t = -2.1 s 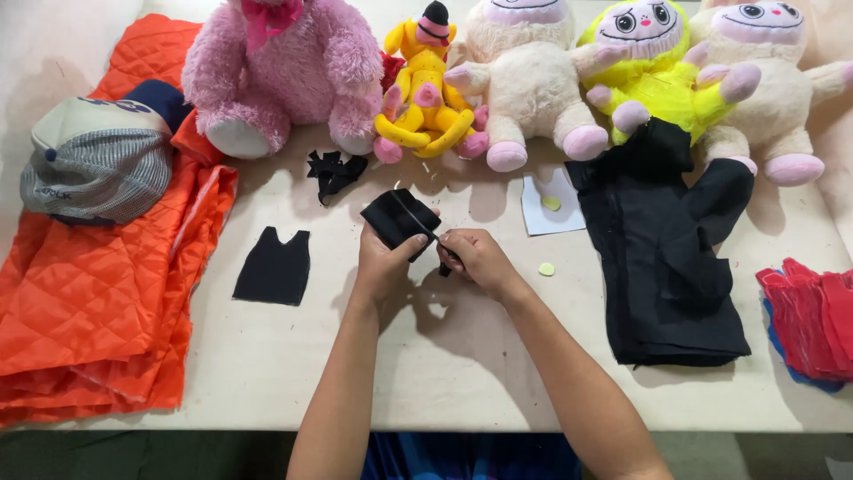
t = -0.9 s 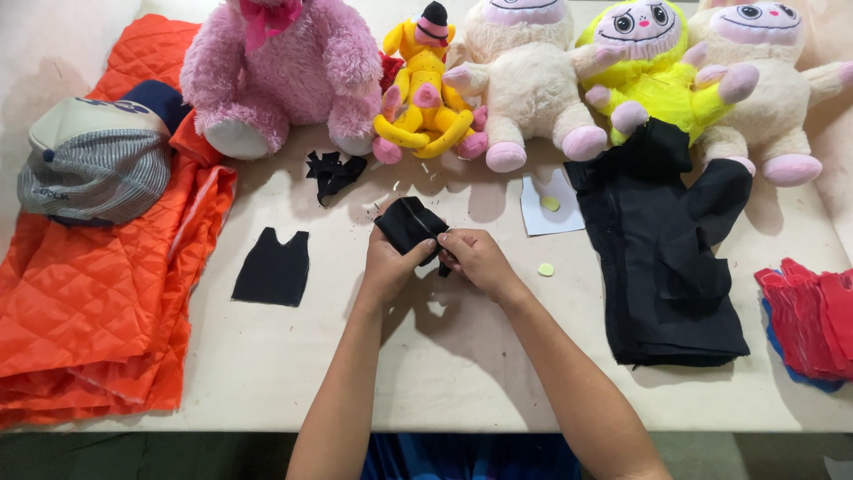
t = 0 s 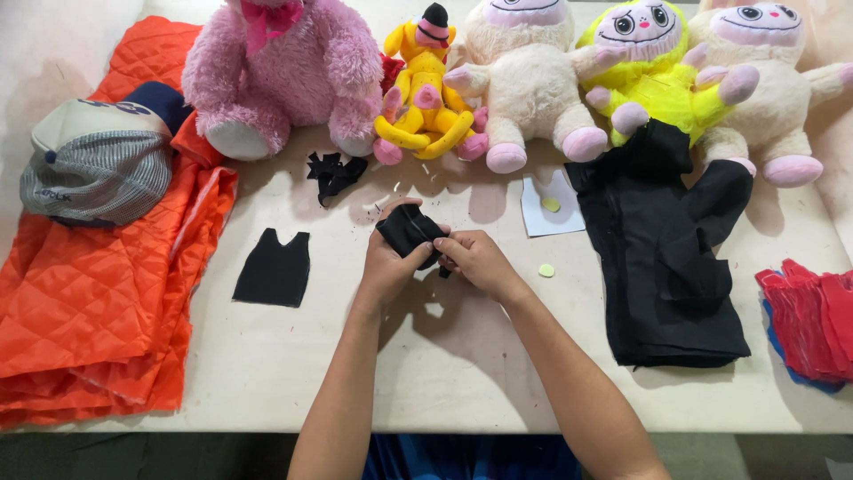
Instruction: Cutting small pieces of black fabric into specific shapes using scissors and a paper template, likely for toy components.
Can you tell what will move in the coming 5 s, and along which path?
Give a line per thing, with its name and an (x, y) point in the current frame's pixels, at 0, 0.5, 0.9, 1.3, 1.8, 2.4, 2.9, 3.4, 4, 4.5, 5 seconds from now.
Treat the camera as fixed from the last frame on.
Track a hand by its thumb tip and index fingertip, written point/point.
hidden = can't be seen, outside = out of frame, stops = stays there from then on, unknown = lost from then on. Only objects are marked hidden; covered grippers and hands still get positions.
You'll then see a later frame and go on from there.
small black vest-shaped fabric piece: (409, 232) (400, 229) (429, 239) (424, 227) (438, 253) (416, 231) (433, 246) (437, 246) (442, 267) (454, 268) (442, 258)
thread snips with red and green handle: (435, 240) (447, 232) (469, 224) (478, 221) (482, 220) (460, 225) (467, 233) (481, 220) (482, 221) (482, 221) (464, 225)
left hand: (444, 245)/(421, 199) (425, 239)/(404, 189) (447, 256)/(434, 193) (423, 227)/(412, 192) (441, 237)/(441, 240) (401, 219)/(379, 182) (440, 225)/(437, 210) (428, 227)/(425, 207) (450, 254)/(452, 243) (440, 246)/(455, 248) (445, 243)/(442, 219)
right hand: (437, 241)/(442, 263) (454, 226)/(444, 239) (443, 238)/(444, 233) (456, 233)/(453, 232) (457, 234)/(453, 228) (455, 228)/(447, 215) (452, 242)/(447, 230) (459, 239)/(462, 235) (461, 240)/(463, 242) (465, 239)/(466, 243) (475, 220)/(457, 234)

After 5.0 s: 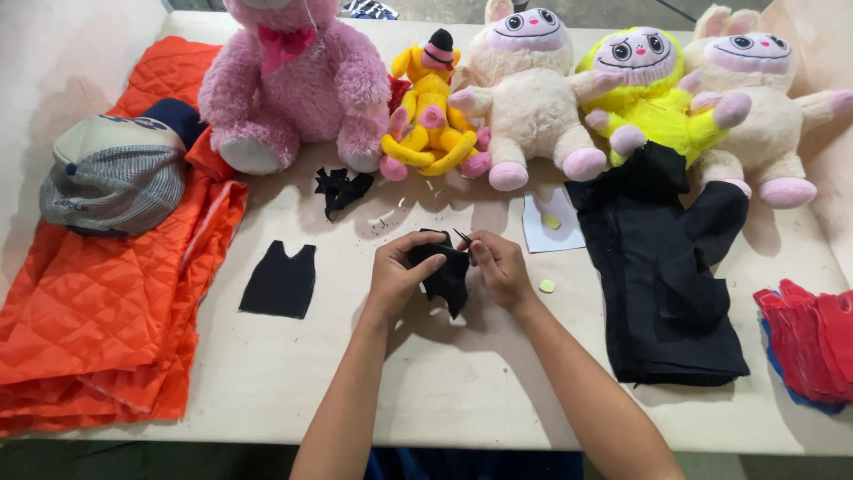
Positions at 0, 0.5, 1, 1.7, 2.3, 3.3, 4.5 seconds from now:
thread snips with red and green handle: (465, 241) (458, 250) (457, 252) (454, 256) (455, 253) (462, 250) (469, 244)
left hand: (446, 259)/(444, 235) (441, 255)/(434, 227) (448, 260)/(437, 229) (452, 266)/(447, 232) (449, 262)/(442, 227) (457, 266)/(450, 228) (467, 273)/(459, 231)
right hand: (476, 237)/(459, 249) (469, 238)/(466, 264) (465, 241)/(464, 264) (464, 251)/(456, 264) (464, 250)/(459, 265) (462, 250)/(460, 265) (465, 250)/(467, 269)

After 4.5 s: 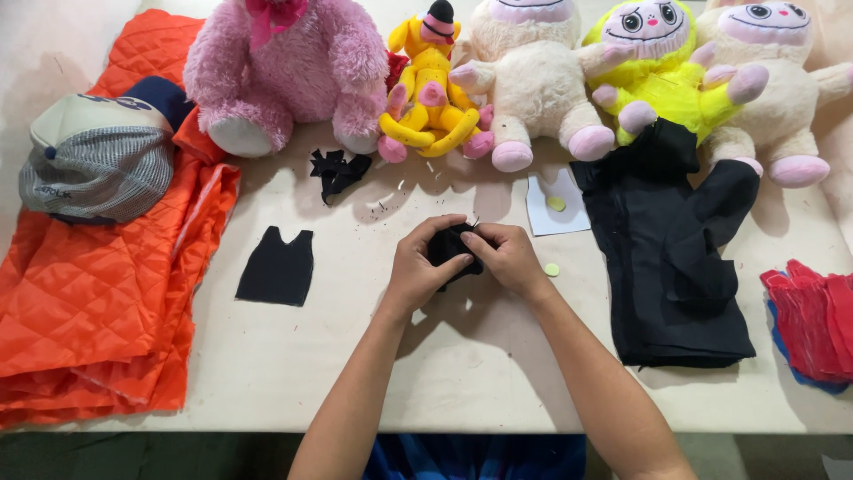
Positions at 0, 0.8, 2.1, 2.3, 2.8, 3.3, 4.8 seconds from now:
small black vest-shaped fabric piece: (453, 252) (448, 256) (456, 264) (456, 264) (455, 267) (450, 266) (470, 328)
thread snips with red and green handle: (473, 228) (459, 238) (464, 239) (464, 239) (461, 239) (489, 218) (406, 182)
narrow black fabric strip: hidden hidden hidden hidden hidden (452, 215) (361, 193)
left hand: (473, 259)/(464, 216) (453, 249)/(453, 215) (469, 269)/(470, 223) (469, 268)/(470, 223) (472, 272)/(472, 223) (462, 264)/(450, 204) (470, 318)/(498, 293)
right hand: (469, 235)/(471, 254) (469, 238)/(461, 250) (470, 242)/(471, 257) (469, 244)/(470, 258) (467, 243)/(472, 260) (484, 216)/(473, 221) (386, 195)/(391, 157)

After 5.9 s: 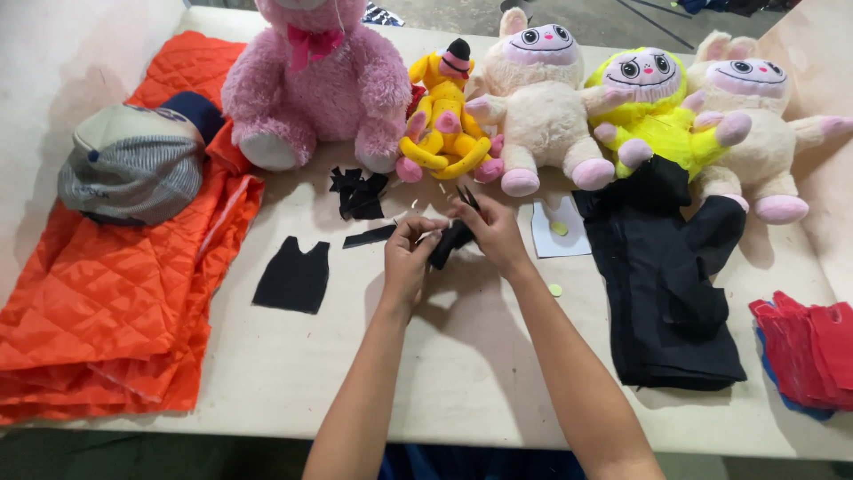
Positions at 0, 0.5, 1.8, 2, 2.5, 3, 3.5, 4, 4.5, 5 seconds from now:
small black vest-shaped fabric piece: (450, 241) (465, 228) (467, 238) (471, 243) (472, 241) (465, 246) (443, 256) (300, 278) stops
thread snips with red and green handle: (469, 201) (513, 207) (510, 210) (510, 209) (513, 211) (505, 220) (473, 225) (332, 238) stops
left hand: (440, 231)/(432, 224) (428, 216)/(427, 192) (443, 221)/(459, 217) (447, 236)/(457, 234) (460, 230)/(462, 215) (451, 228)/(460, 224) (435, 229)/(431, 230) (293, 248)/(294, 248) (275, 256)/(275, 257) (290, 249)/(275, 257)
right hand: (453, 196)/(450, 206) (495, 222)/(502, 226) (489, 213)/(493, 215) (487, 217)/(492, 219) (483, 219)/(484, 216) (478, 224)/(481, 222) (455, 224)/(463, 242) (322, 249)/(329, 260) (318, 257)/(327, 261) (320, 254)/(326, 253)

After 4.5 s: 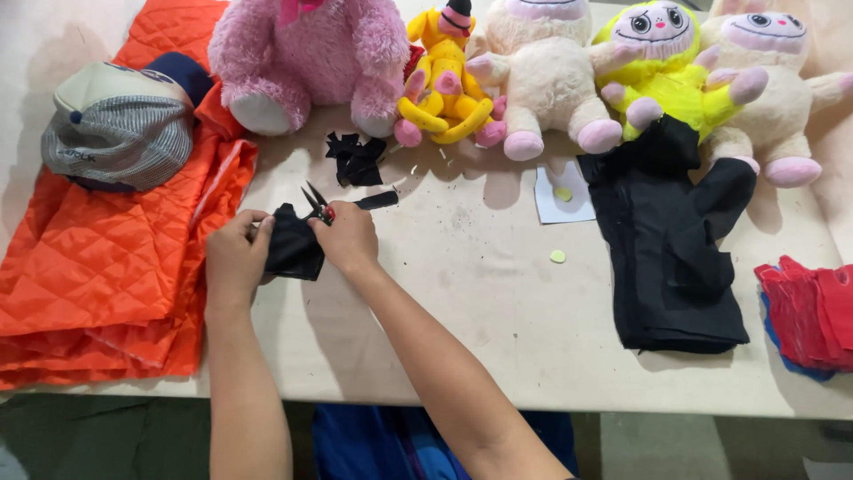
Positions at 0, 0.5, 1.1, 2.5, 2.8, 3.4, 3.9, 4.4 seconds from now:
thread snips with red and green handle: (320, 205) (322, 203) (320, 200) (365, 212) (453, 207) (470, 203) (471, 204) (481, 194)
left hand: (270, 221)/(270, 222) (285, 214)/(271, 222) (285, 209)/(278, 208) (337, 249)/(318, 216) (293, 255)/(296, 237) (320, 251)/(311, 224) (336, 249)/(329, 221) (346, 239)/(333, 204)
right hand: (315, 222)/(324, 226) (317, 218)/(323, 218) (319, 216)/(325, 217) (349, 221)/(343, 215) (444, 215)/(441, 200) (450, 213)/(450, 205) (451, 213)/(449, 207) (462, 208)/(460, 188)

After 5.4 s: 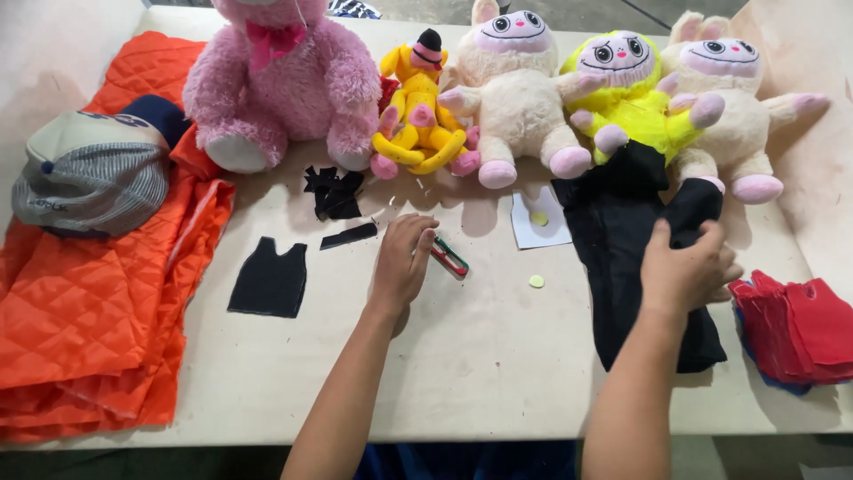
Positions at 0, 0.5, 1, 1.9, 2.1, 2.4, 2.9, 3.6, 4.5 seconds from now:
thread snips with red and green handle: (446, 257) (446, 257) (446, 257) (446, 257) (446, 257) (446, 257) (446, 257) (446, 257) (481, 244)
long black fabric piece: (690, 224) (484, 255) (449, 254) (415, 249) (408, 250) (398, 253) (407, 235) (430, 312) (430, 312)
left hand: (430, 229)/(438, 225) (391, 235)/(423, 208) (415, 228)/(424, 221) (333, 211)/(346, 212) (319, 216)/(332, 215) (328, 227)/(331, 216) (314, 212)/(318, 212) (346, 289)/(313, 259) (463, 313)/(440, 274)
right hand: (663, 224)/(701, 228) (518, 220)/(509, 212) (454, 230)/(450, 230) (495, 273)/(470, 240) (513, 250)/(502, 227) (500, 224)/(492, 215) (509, 205)/(508, 211) (507, 247)/(515, 235) (502, 245)/(502, 253)

